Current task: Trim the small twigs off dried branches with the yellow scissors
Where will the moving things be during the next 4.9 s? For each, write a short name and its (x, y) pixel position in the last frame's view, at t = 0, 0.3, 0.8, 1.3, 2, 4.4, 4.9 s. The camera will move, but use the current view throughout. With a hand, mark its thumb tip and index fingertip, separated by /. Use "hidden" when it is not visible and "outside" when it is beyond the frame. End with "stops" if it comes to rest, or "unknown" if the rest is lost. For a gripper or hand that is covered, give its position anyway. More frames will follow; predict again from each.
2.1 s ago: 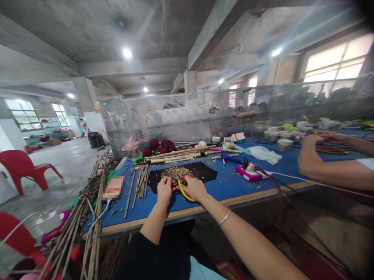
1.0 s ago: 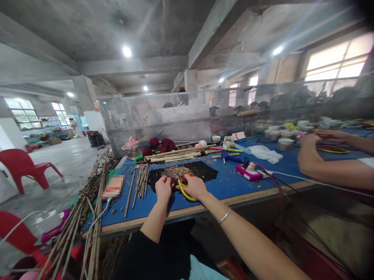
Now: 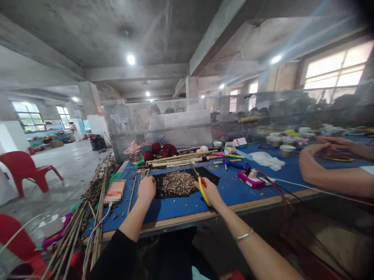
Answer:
left hand: (156, 183)/(155, 182) (149, 191)/(146, 188) (146, 187)/(142, 185) stops

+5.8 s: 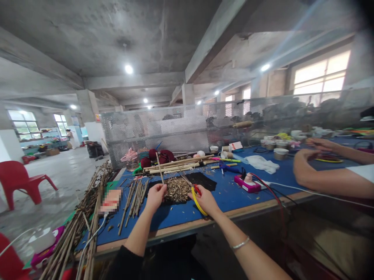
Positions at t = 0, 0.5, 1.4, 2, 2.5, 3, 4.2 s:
thin dried branch: (161, 173) (138, 178) hidden hidden hidden hidden hidden
left hand: (165, 185)/(167, 189) (143, 190)/(141, 189) (138, 201)/(135, 201) (136, 203)/(134, 205) (142, 202)/(140, 199) (138, 204)/(136, 203) (131, 205)/(130, 202)

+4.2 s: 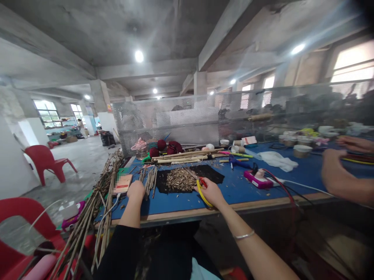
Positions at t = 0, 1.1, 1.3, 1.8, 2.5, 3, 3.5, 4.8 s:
yellow and red scissors: (199, 184) (199, 179) (195, 178) (195, 180) (200, 197) (207, 189) (209, 169) (200, 181)
dried branch: (142, 177) (167, 170) (175, 175) (176, 174) (179, 186) (187, 179) (192, 194) (182, 181)
left hand: (140, 190)/(140, 187) (177, 178)/(176, 182) (185, 181)/(184, 184) (187, 183)/(185, 185) (174, 170)/(172, 168) (173, 172)/(171, 172) (193, 196)/(193, 191) (179, 177)/(179, 177)
right hand: (197, 188)/(198, 182) (196, 183)/(198, 181) (189, 181)/(191, 181) (184, 185)/(190, 183) (190, 204)/(195, 200) (198, 188)/(202, 194) (198, 169)/(202, 172) (186, 179)/(186, 180)

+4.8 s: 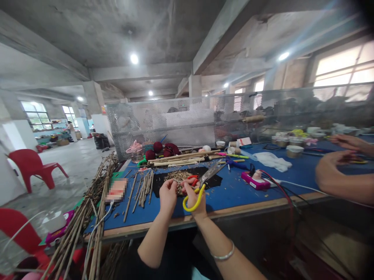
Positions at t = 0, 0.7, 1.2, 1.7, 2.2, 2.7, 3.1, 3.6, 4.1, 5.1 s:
yellow and red scissors: (199, 185) (205, 177) (206, 178) (207, 176) (211, 181) (203, 175) (196, 173) (196, 178) (191, 179) (192, 179)
dried branch: (179, 185) (187, 189) (194, 186) (189, 187) (192, 192) (185, 197) (182, 198) (181, 200) (184, 198) (179, 201)
left hand: (176, 181)/(176, 181) (183, 188)/(186, 191) (157, 176)/(155, 171) (177, 187)/(179, 193) (184, 197)/(183, 198) (184, 185)/(187, 189) (180, 179)/(179, 181) (179, 182)/(176, 180) (178, 180)/(177, 181) (176, 179)/(176, 182)
right hand: (184, 183)/(183, 184) (196, 176)/(198, 178) (198, 181)/(199, 179) (196, 175)/(196, 176) (200, 178)/(203, 180) (191, 178)/(196, 178) (190, 171)/(191, 176) (190, 177)/(194, 179) (187, 181)/(192, 182) (188, 180)/(193, 183)

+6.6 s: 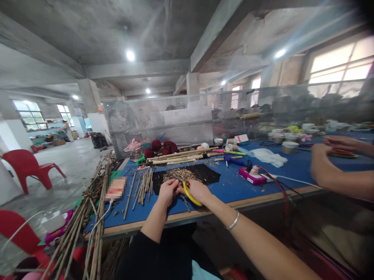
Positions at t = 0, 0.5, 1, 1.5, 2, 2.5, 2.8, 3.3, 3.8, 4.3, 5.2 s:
yellow and red scissors: (186, 187) (185, 186) (186, 184) (184, 185) (185, 184) (185, 184) (184, 185) (184, 187) (184, 187) (185, 187) (201, 176)
dried branch: (183, 198) (183, 198) (182, 196) (182, 195) (182, 194) (182, 195) (181, 196) (181, 196) (181, 196) (181, 196) (173, 193)
left hand: (180, 180)/(180, 181) (180, 179)/(179, 179) (178, 178)/(178, 178) (180, 179)/(180, 180) (183, 182)/(183, 180) (180, 181)/(181, 180) (180, 180)/(181, 182) (180, 180)/(181, 182) (180, 181)/(180, 183) (181, 181)/(181, 182) (173, 176)/(174, 181)
right hand: (179, 190)/(187, 188) (179, 188)/(187, 190) (180, 186)/(188, 188) (178, 188)/(187, 184) (179, 186)/(186, 187) (178, 187)/(187, 189) (176, 189)/(183, 192) (177, 188)/(185, 188) (177, 190)/(187, 187) (178, 190)/(188, 185) (196, 176)/(195, 180)

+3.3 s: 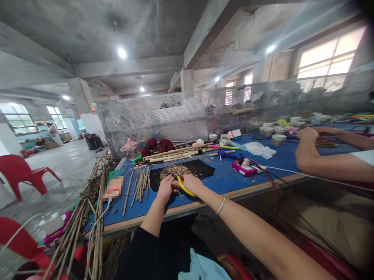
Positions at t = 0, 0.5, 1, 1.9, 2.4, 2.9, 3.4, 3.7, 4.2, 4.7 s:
yellow and red scissors: (181, 182) (180, 182) (181, 182) (196, 171) (187, 177) (184, 180) stops
dried branch: (178, 191) (178, 191) (178, 191) (170, 188) (171, 188) (178, 188) (175, 182) (175, 183) (175, 182) (178, 188)
left hand: (176, 176)/(177, 178) (176, 176)/(177, 179) (178, 177)/(178, 178) (169, 173)/(171, 177) (170, 174)/(171, 176) (177, 175)/(175, 175) stops
right hand: (174, 183)/(182, 183) (174, 185)/(183, 182) (175, 185)/(185, 181) (191, 171)/(191, 175) (185, 181)/(189, 178) (181, 185)/(184, 178) (176, 183)/(182, 177) (175, 183)/(183, 178) (176, 182)/(183, 180) (177, 181)/(184, 183)

